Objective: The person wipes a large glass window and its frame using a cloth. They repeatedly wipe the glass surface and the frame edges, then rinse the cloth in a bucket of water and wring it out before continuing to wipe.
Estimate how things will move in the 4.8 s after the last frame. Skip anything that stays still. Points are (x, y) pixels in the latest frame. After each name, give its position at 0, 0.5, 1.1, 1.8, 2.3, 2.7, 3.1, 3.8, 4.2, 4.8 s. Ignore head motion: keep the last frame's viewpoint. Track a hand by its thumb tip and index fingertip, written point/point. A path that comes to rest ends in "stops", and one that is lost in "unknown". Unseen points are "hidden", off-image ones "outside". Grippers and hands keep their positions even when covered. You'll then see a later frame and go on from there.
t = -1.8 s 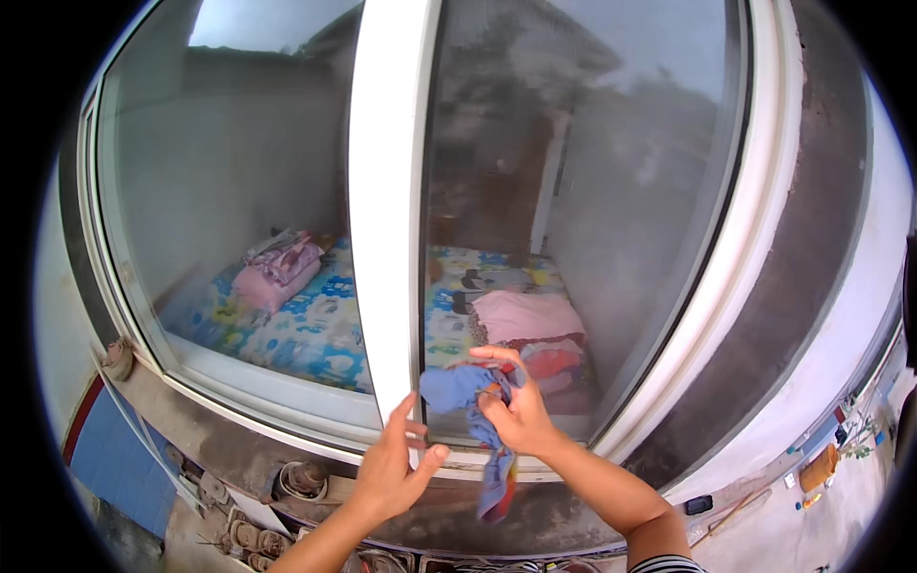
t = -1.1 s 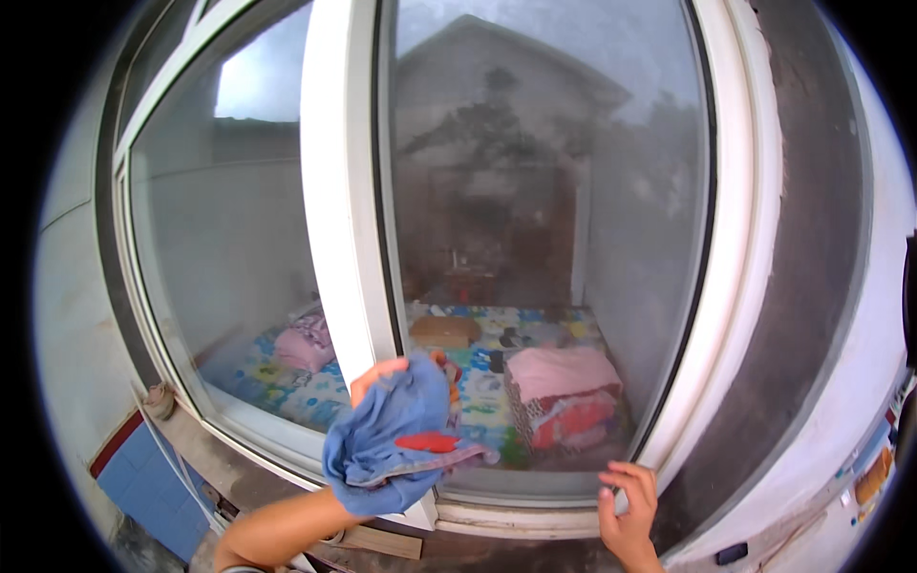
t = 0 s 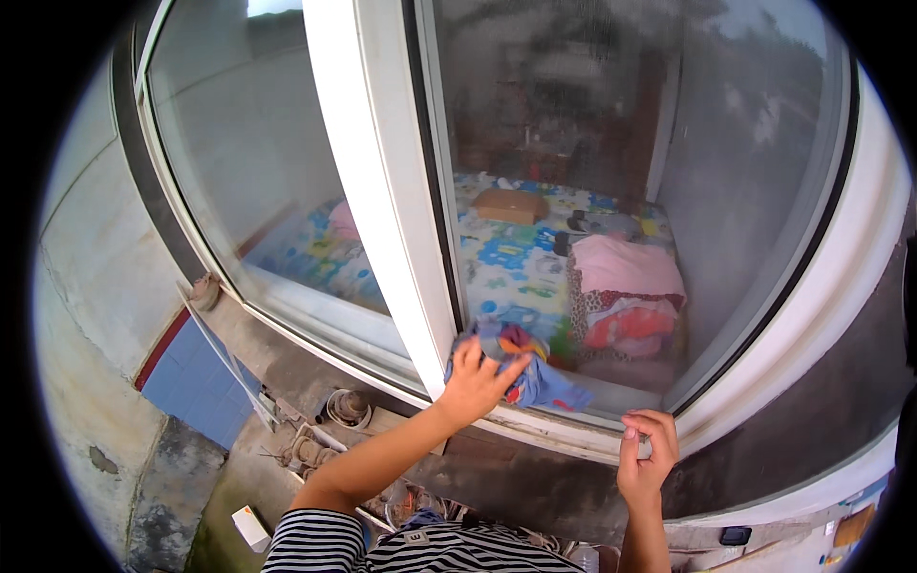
blue patterned cloth: (521, 367) (634, 40) (533, 409) outside (570, 399) (659, 433) (805, 198) (699, 393) (672, 368) (632, 405)
left hand: (504, 376)/(527, 355) (531, 47)/outside (524, 423)/(544, 421) outside (575, 427)/(595, 423) (599, 470)/(653, 400) (463, 271)/(479, 234) (432, 263)/(464, 226) (429, 262)/(464, 227) (451, 294)/(474, 257)
right hand: (631, 430)/(629, 423) (665, 444)/(663, 439) (689, 426)/(688, 419) (677, 431)/(701, 412) (674, 443)/(676, 435) (633, 433)/(717, 405) (799, 233)/(842, 172) (689, 397)/(723, 363) (679, 370)/(688, 335) (636, 413)/(648, 381)

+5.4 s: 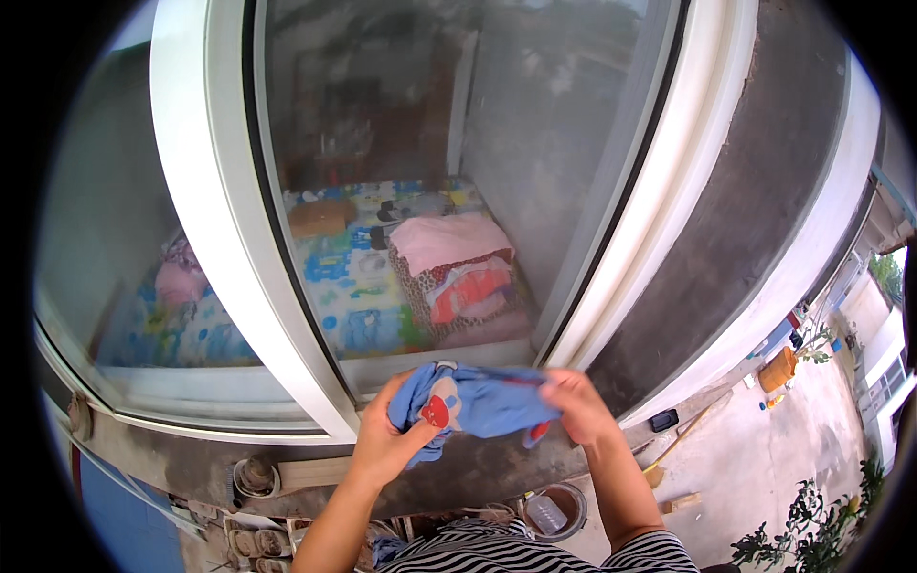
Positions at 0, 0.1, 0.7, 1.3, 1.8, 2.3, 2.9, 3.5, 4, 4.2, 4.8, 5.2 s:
blue patterned cloth: (473, 403) (496, 390) (504, 368) (505, 362) (495, 375) (501, 369) (500, 370) (504, 365) (521, 329) (481, 373) (586, 227) (519, 382)
left hand: (445, 421)/(431, 376) (451, 428)/(441, 389) (494, 401)/(505, 396) (490, 398)/(499, 394) (481, 399)/(491, 397) (481, 403)/(488, 392) (482, 400)/(488, 389) (493, 396)/(496, 384) (493, 373)/(480, 341) (468, 380)/(463, 364) (440, 307)/(434, 263) (318, 394)/(323, 384)
right hand: (533, 391)/(518, 373) (583, 345)/(560, 335) (548, 279)/(556, 274) (544, 286)/(556, 278) (542, 299)/(552, 292) (547, 263)/(568, 267) (549, 266)/(566, 273) (544, 272)/(564, 275) (560, 214)/(574, 176) (524, 337)/(516, 328) (563, 236)/(626, 180) (511, 389)/(536, 358)

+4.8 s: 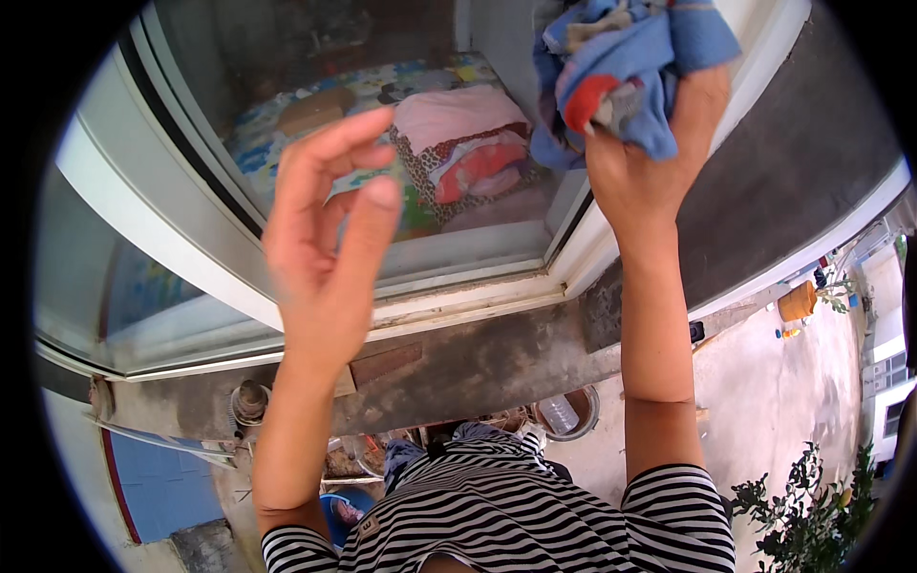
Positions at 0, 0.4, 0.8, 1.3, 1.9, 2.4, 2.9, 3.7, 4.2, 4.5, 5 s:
blue patterned cloth: (619, 74) (529, 273) (333, 292) (304, 238) (248, 153) (351, 313) (371, 309) (474, 355) (477, 337) (454, 340) (410, 353)
left hand: (388, 184)/(383, 124) (279, 313)/(284, 299) (260, 324)/(263, 307) (236, 382)/(239, 369) (299, 385)/(303, 372) (316, 380)/(322, 370) (354, 341)/(361, 329) (460, 364)/(457, 350) (446, 339)/(462, 346) (420, 338)/(437, 343) (388, 354)/(400, 351)
right hand: (585, 86)/(678, 16) (520, 281)/(551, 246) (344, 298)/(323, 285) (331, 233)/(301, 210) (267, 180)/(241, 137) (378, 317)/(352, 301) (398, 334)/(372, 307) (515, 315)/(498, 310) (523, 294)/(537, 276) (497, 310)/(492, 295) (432, 309)/(426, 301)

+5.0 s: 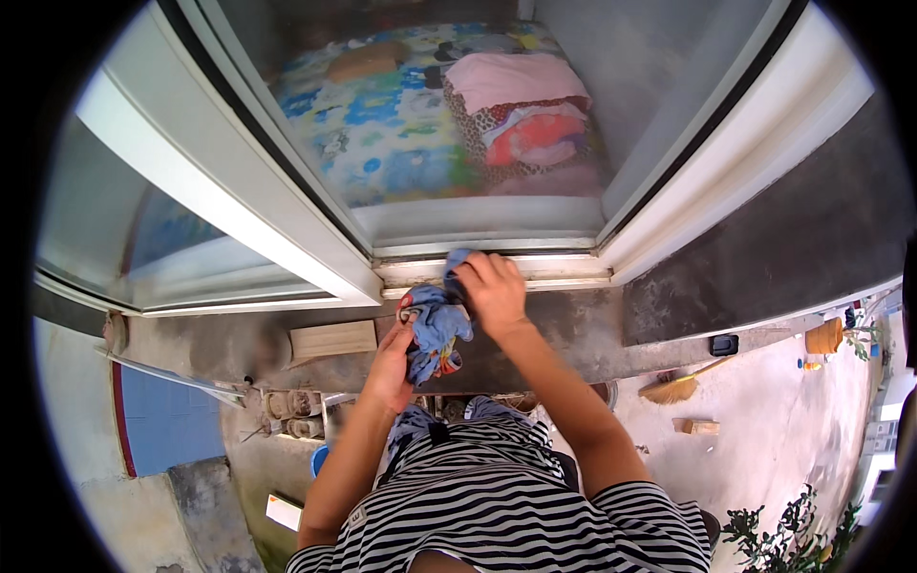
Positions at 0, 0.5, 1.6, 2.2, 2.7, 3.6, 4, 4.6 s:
blue patterned cloth: (436, 319) (453, 344) (403, 348) (408, 350) (442, 335) (331, 148) (433, 296) (428, 285)
left hand: (412, 318)/(426, 316) (428, 351)/(440, 348) (381, 358)/(392, 351) (385, 356)/(399, 354) (419, 363)/(420, 339) (352, 187)/(359, 152) (412, 304)/(425, 272) (430, 274)/(444, 250)
right hand: (465, 276)/(460, 266) (477, 275)/(471, 267) (393, 275)/(396, 267) (396, 274)/(401, 269) (503, 286)/(501, 281) (396, 263)/(391, 264) (440, 343)/(435, 346) (452, 310)/(445, 314)

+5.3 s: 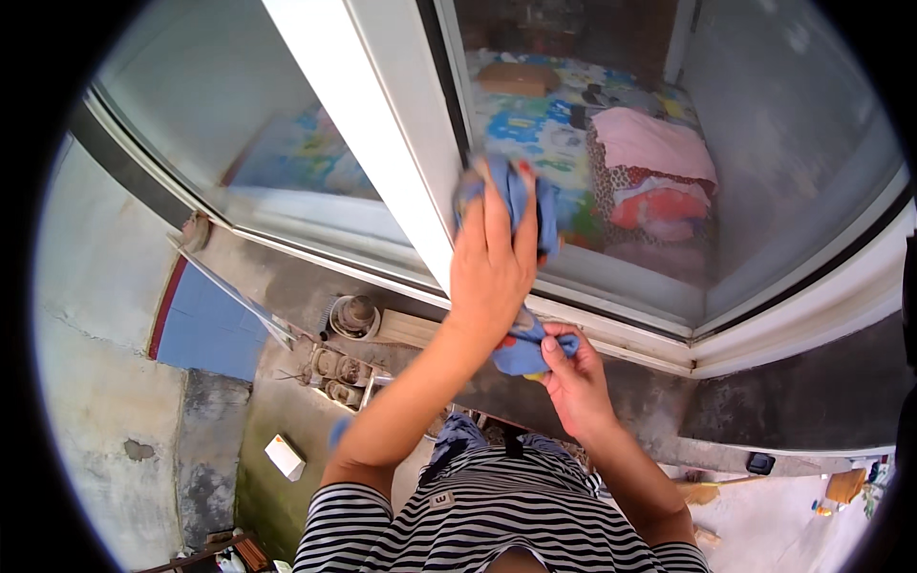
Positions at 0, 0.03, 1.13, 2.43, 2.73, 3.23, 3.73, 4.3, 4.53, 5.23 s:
blue patterned cloth: (516, 251) (515, 268) (546, 317) (547, 313) (549, 315) (552, 317) (548, 315) (544, 309) (539, 308) (530, 296)
left hand: (528, 232)/(524, 185) (524, 254)/(519, 210) (528, 318)/(534, 303) (524, 323)/(539, 291) (522, 327)/(539, 294) (524, 328)/(542, 294) (523, 327)/(540, 292) (524, 326)/(539, 292) (524, 325)/(537, 291) (525, 330)/(529, 292)
right hand: (546, 341)/(541, 328) (542, 349)/(538, 337) (577, 349)/(584, 348) (584, 275)/(595, 292) (585, 278)/(594, 295) (592, 278)/(602, 296) (586, 275)/(593, 294) (567, 267)/(580, 281) (566, 257)/(577, 276) (563, 255)/(562, 276)

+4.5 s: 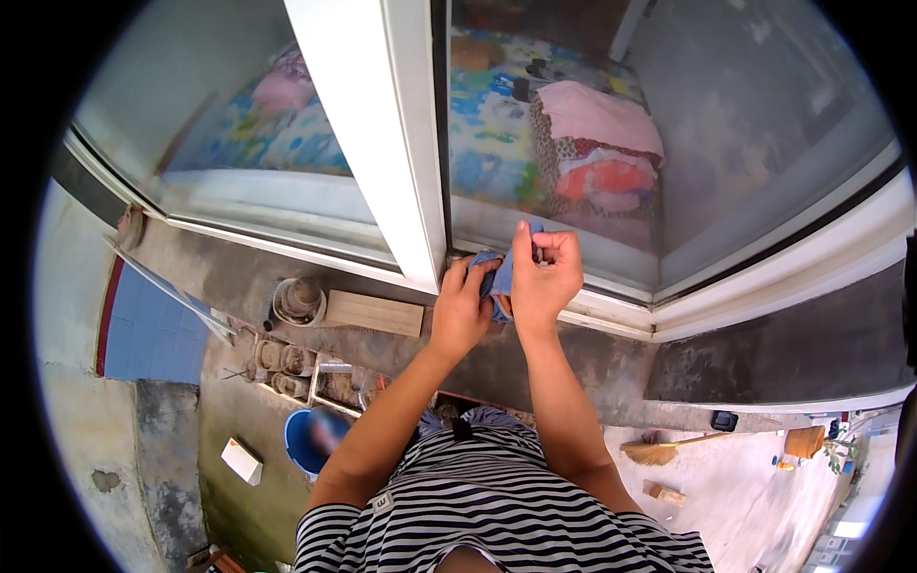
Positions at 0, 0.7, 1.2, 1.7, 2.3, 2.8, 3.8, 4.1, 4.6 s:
blue patterned cloth: (497, 279) (486, 268) (483, 268) (483, 271) (508, 211) (517, 291) (527, 310) (526, 310) (541, 311)
left hand: (480, 299)/(492, 262) (480, 304)/(482, 264) (484, 304)/(483, 267) (482, 305)/(481, 271) (490, 230)/(465, 162) (496, 280)/(518, 253) (495, 275)/(518, 246) (494, 262)/(477, 262) (526, 240)/(521, 258)
right hand: (525, 225)/(538, 245) (523, 223)/(522, 245) (524, 222)/(523, 245) (518, 226)/(520, 249) (547, 261)/(557, 277) (552, 299)/(562, 314) (556, 312)/(564, 306) (568, 342)/(575, 337) (579, 350)/(586, 346)

